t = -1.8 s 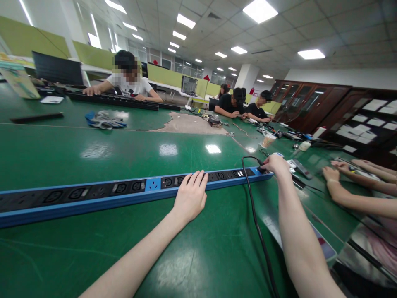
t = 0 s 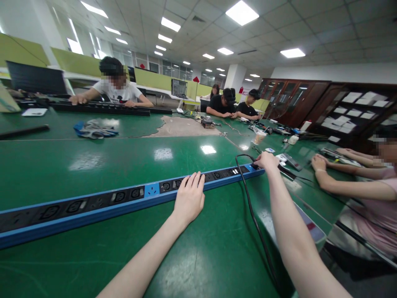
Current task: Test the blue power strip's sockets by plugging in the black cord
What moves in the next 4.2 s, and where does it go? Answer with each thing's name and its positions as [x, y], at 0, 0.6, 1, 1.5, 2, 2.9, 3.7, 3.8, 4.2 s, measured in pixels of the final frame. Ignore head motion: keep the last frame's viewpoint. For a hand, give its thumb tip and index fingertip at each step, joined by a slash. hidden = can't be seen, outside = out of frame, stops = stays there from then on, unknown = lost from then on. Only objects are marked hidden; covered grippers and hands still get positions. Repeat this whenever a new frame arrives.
black power cord with plug: hidden [255, 166] [255, 165] [255, 166] [256, 165] [254, 165] [263, 161] stops

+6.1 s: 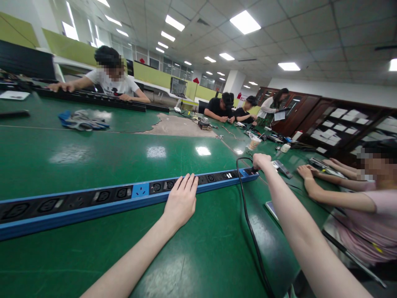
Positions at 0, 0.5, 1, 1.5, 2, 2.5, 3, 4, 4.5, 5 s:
black power cord with plug: [255, 167] [254, 168] [253, 168] [253, 168] [253, 169] [254, 170] [255, 169] [255, 168] [246, 165] [238, 167]
left hand: [194, 195]/[199, 178] [194, 195]/[199, 178] [194, 194]/[199, 178] [194, 194]/[198, 178] [194, 195]/[199, 178] [195, 194]/[199, 178] [194, 194]/[199, 178] [194, 195]/[198, 178] [194, 196]/[198, 179] [186, 202]/[193, 183]
right hand: [256, 169]/[256, 164] [255, 170]/[258, 168] [252, 169]/[255, 166] [253, 170]/[255, 168] [252, 169]/[255, 168] [254, 168]/[256, 166] [255, 166]/[257, 168] [256, 166]/[257, 165] [245, 157]/[246, 163] [239, 163]/[240, 163]

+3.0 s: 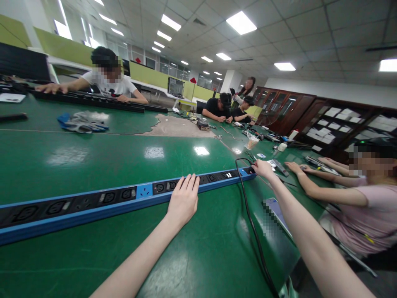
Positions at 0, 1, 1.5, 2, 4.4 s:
black power cord with plug: [254, 168] [254, 167] [245, 164] [238, 166] outside
left hand: [196, 194]/[201, 178] [196, 194]/[200, 178] [196, 195]/[200, 178] [189, 201]/[195, 183] outside
right hand: [253, 165]/[256, 168] [255, 165]/[256, 164] [244, 156]/[245, 162] [239, 162]/[240, 163] outside

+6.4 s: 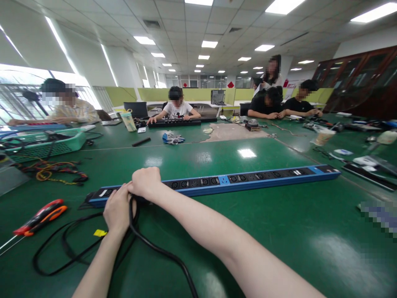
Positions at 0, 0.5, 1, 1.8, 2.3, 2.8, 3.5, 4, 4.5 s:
black power cord with plug: [136, 196] [134, 195] [134, 195] [135, 195] [132, 197] [125, 182] [156, 177] [161, 180] [141, 168]
right hand: [130, 185]/[136, 182] [128, 187]/[136, 182] [127, 186]/[136, 182] [128, 186]/[138, 184] [132, 186]/[140, 187] [115, 169]/[131, 172] [153, 173]/[150, 175] [158, 184]/[158, 178] [132, 170]/[141, 165]

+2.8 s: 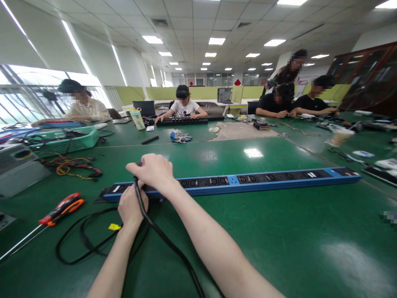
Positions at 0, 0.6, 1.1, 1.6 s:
black power cord with plug: [138, 179] [167, 175] [171, 178] [153, 166]
right hand: [129, 166]/[143, 169] [164, 171]/[161, 173] [169, 182]/[169, 177] [145, 168]/[153, 163]

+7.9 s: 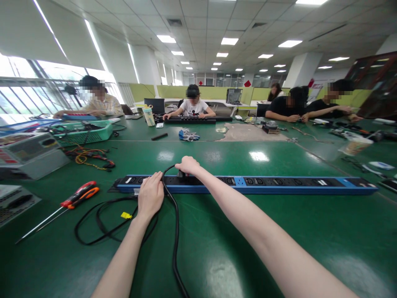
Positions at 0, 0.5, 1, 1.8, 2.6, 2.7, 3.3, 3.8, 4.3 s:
black power cord with plug: [182, 173] [182, 177] [182, 177] [182, 178] [183, 178] [183, 178] [191, 162] [220, 176] [219, 174]
right hand: [177, 167]/[182, 169] [177, 167]/[181, 166] [176, 168]/[181, 168] [179, 167]/[181, 169] [178, 168]/[181, 169] [178, 167]/[180, 169] [177, 158]/[187, 161] [217, 177]/[217, 172] [221, 173]/[214, 175]

